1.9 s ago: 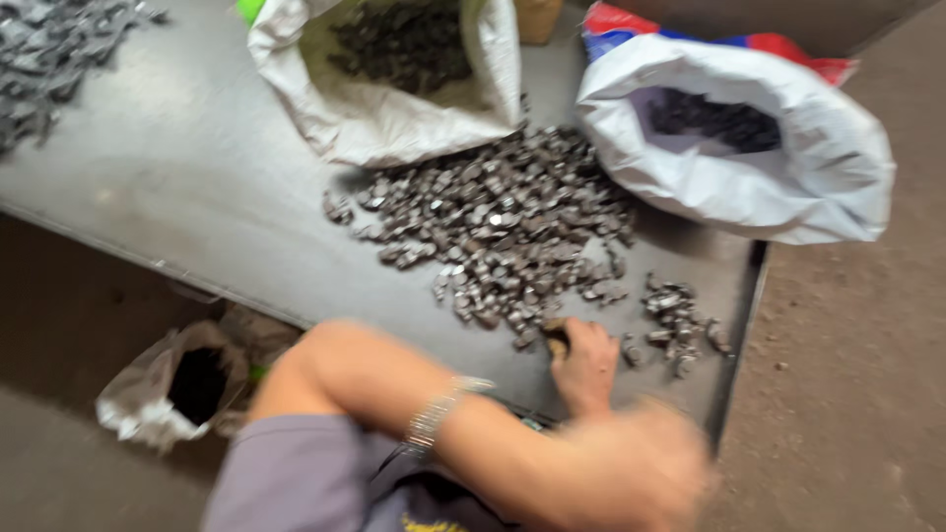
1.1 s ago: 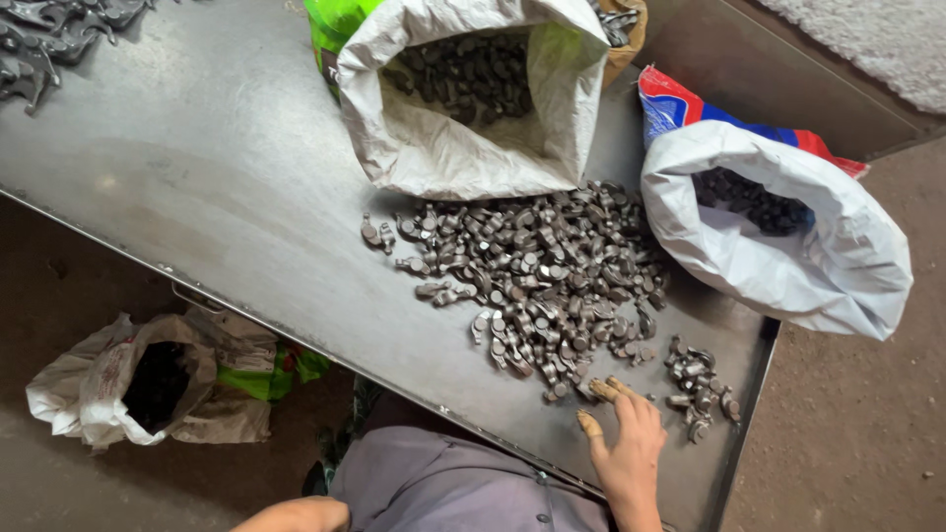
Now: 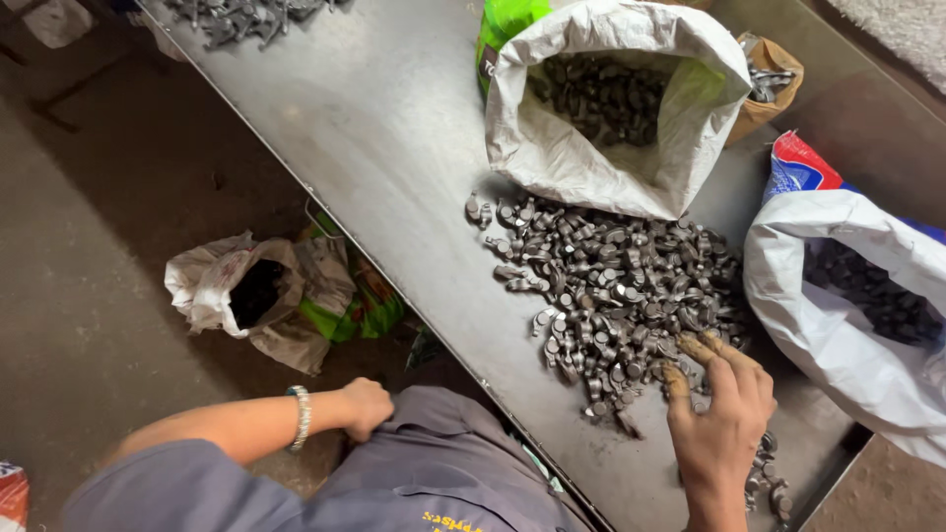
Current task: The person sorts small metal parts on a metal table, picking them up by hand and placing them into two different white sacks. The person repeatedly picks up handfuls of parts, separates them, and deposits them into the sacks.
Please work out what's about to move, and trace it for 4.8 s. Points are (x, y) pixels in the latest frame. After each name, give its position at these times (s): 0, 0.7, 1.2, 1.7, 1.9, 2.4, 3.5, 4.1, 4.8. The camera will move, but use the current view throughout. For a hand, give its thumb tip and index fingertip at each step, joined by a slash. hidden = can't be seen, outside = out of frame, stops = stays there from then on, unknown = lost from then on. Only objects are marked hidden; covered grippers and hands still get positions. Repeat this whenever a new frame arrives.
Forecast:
small metal rocker part: hidden hidden hidden (645, 422) (641, 414) (625, 414) (613, 409) (785, 502) hidden
left hand: (359, 443)/(369, 425) (503, 249)/(484, 144) (498, 318)/(498, 253) (550, 338)/(560, 302) (613, 413)/(624, 367) (619, 410)/(621, 397) (608, 375)/(617, 393) (527, 412)/(554, 338) (554, 369)/(567, 320)
right hand: (675, 376)/(693, 349) (549, 338)/(532, 299) (624, 438)/(647, 413) (646, 427)/(667, 415) (652, 428)/(678, 406) (634, 425)/(646, 399) (624, 419)/(626, 400) (768, 483)/(800, 490) (609, 435)/(631, 429)

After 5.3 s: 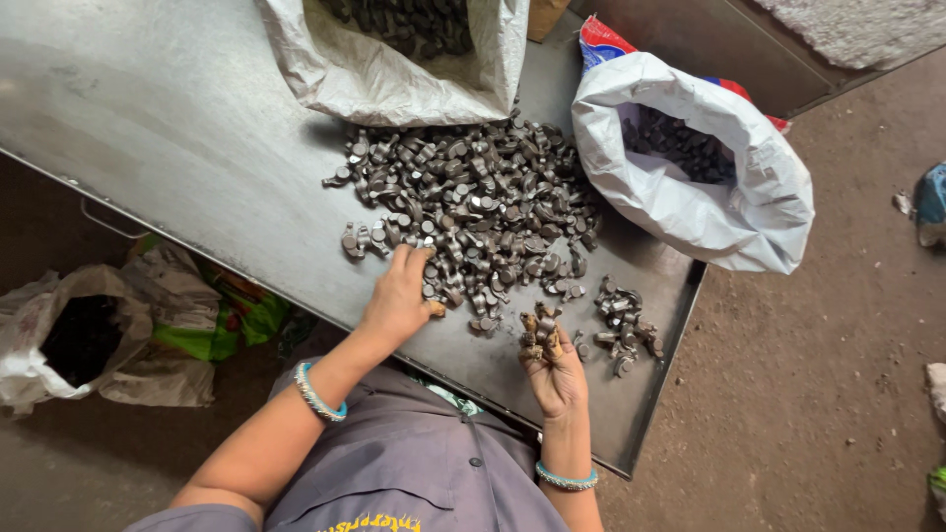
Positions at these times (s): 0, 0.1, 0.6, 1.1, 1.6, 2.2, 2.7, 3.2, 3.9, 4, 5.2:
handful of small metal parts: hidden hidden (473, 324) (457, 353) (458, 354) (461, 348) (466, 344) (460, 344) (458, 346) (458, 348) (466, 348)
left hand: (447, 300)/(434, 241) (444, 301)/(431, 243) (470, 273)/(497, 304) (495, 317)/(506, 337) (495, 317)/(508, 342) (489, 309)/(508, 337) (492, 312)/(508, 342) (490, 306)/(509, 328) stops
right hand: (551, 321)/(541, 296) (551, 323)/(538, 296) (508, 307)/(514, 291) (517, 299)/(540, 276) (549, 310)/(539, 301) (512, 305)/(520, 289) (549, 317)/(534, 300) (512, 302)/(518, 271) (504, 331)/(519, 307) (506, 331)/(522, 308) (518, 313)/(524, 284)

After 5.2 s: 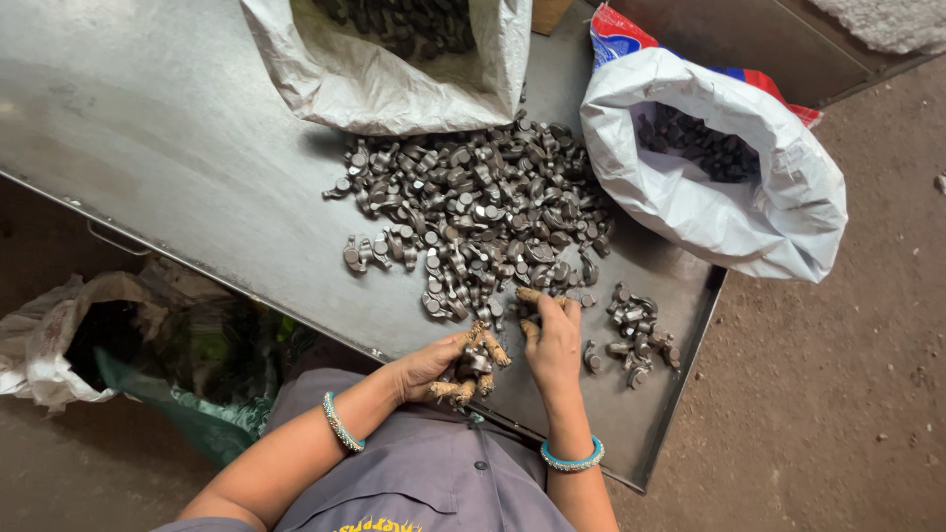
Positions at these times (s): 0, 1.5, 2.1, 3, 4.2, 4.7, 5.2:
left hand: (496, 323)/(517, 345) (496, 321)/(521, 351) (491, 334)/(521, 349) (492, 333)/(521, 351) (496, 337)/(522, 355) (496, 340)/(525, 365) (499, 334)/(520, 348)
right hand: (527, 322)/(533, 292) (542, 295)/(563, 257) (525, 342)/(540, 318) (553, 353)/(559, 327) (534, 352)/(553, 327) (554, 335)/(554, 323) (555, 329)/(546, 319)

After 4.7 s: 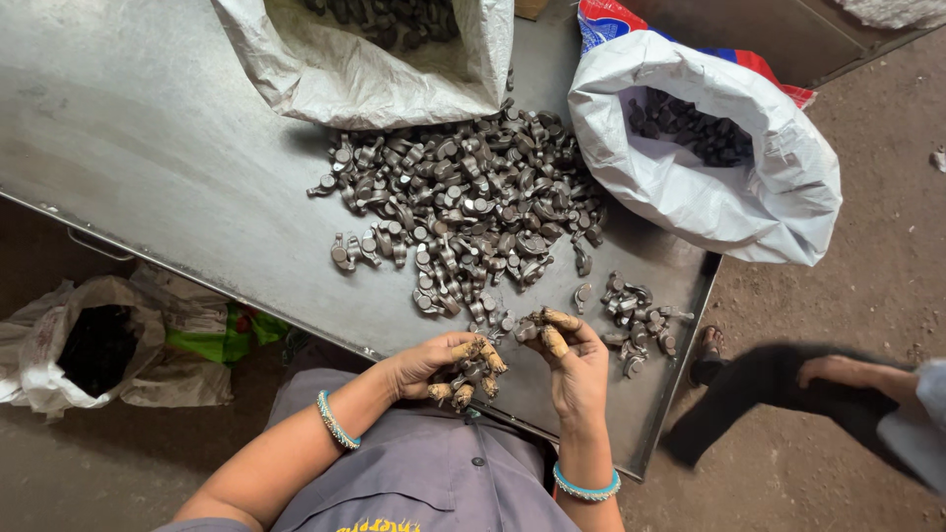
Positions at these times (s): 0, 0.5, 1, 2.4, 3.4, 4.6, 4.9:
left hand: (489, 334)/(519, 358) (492, 327)/(514, 340) (500, 321)/(532, 327) (485, 323)/(515, 344) (487, 322)/(517, 345) (480, 319)/(516, 326) (477, 321)/(517, 333)
right hand: (549, 327)/(548, 314) (549, 320)/(540, 310) (484, 332)/(482, 333) (562, 326)/(552, 310) (570, 300)/(596, 290) (521, 322)/(522, 294) (528, 292)/(527, 263)

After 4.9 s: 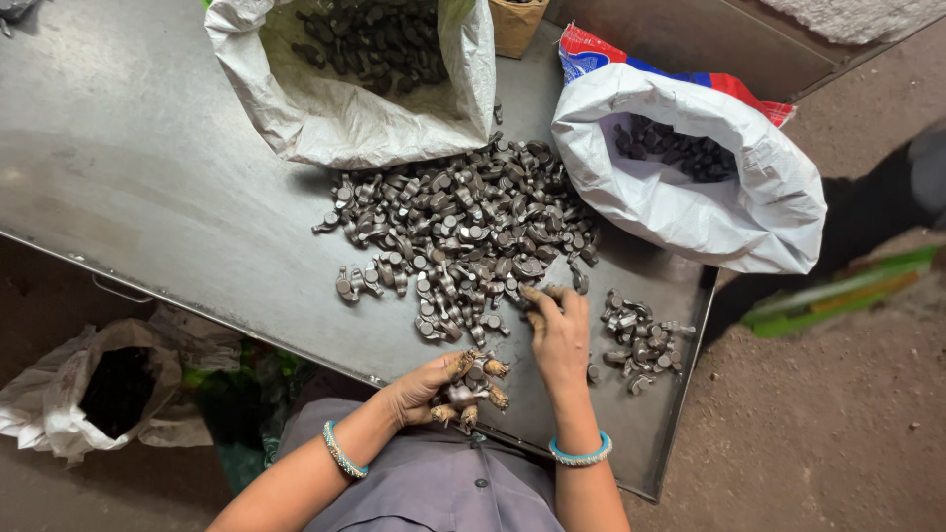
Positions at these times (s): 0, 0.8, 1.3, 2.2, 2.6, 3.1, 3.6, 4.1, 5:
handful of small metal parts: (466, 389) (470, 389) (469, 388) (468, 386) (467, 388) (459, 381) (462, 345) hidden hidden
small metal rocker part: (532, 303) (553, 343) (550, 350) (553, 342) (558, 348) hidden hidden hidden hidden
left hand: (479, 346)/(520, 357) (481, 352)/(524, 360) (484, 350)/(521, 357) (476, 349)/(520, 358) (480, 349)/(521, 357) (478, 337)/(510, 340) (457, 307)/(490, 305) (410, 28)/(386, 7) (351, 187)/(361, 168)
right hand: (531, 316)/(528, 288) (560, 351)/(567, 317) (555, 356)/(552, 330) (558, 338)/(560, 316) (564, 337)/(556, 315) (489, 383)/(499, 356) (525, 347)/(530, 320) (506, 330)/(508, 304) (533, 362)/(542, 335)

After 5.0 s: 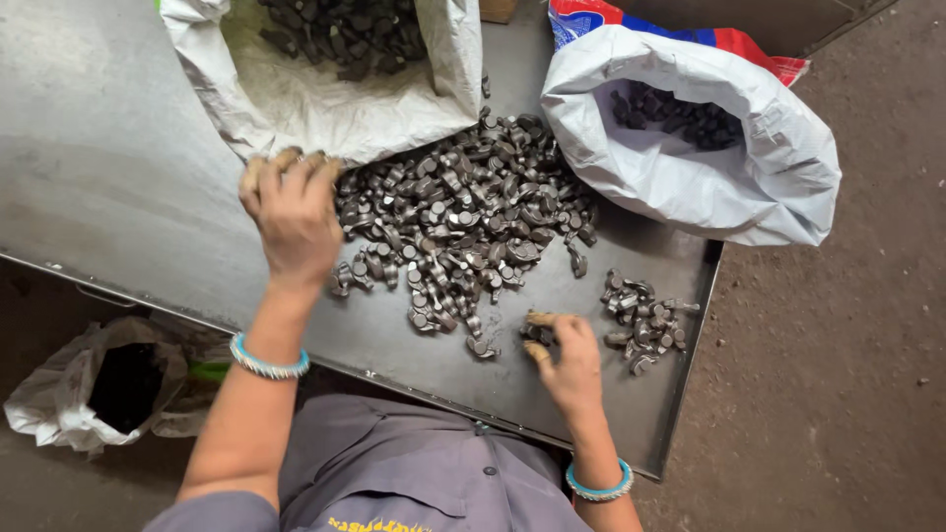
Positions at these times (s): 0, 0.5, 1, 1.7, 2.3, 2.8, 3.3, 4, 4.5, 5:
small metal rocker part: (537, 332) (523, 320) (520, 321) (596, 340) hidden hidden hidden hidden hidden hidden
small metal rocker part: hidden hidden hidden hidden (537, 259) (503, 289) (528, 318) hidden hidden hidden
small metal rocker part: hidden hidden hidden hidden hidden hidden hidden hidden (522, 304) (535, 325)
left hand: (329, 178)/(338, 157) (497, 346)/(489, 303) (504, 319)/(506, 308) (492, 308)/(488, 284) (499, 270)/(494, 261) (474, 273)/(480, 263) (500, 297)/(499, 292) (489, 306)/(488, 325) (497, 346)/(481, 326) (527, 319)/(527, 323)
right hand: (531, 347)/(539, 319) (542, 319)/(541, 305) (540, 320)/(538, 305) (599, 321)/(613, 314) (532, 270)/(535, 238) (522, 317)/(525, 287) (541, 312)/(536, 299) (531, 319)/(539, 300) (527, 299)/(535, 285) (553, 311)/(547, 307)

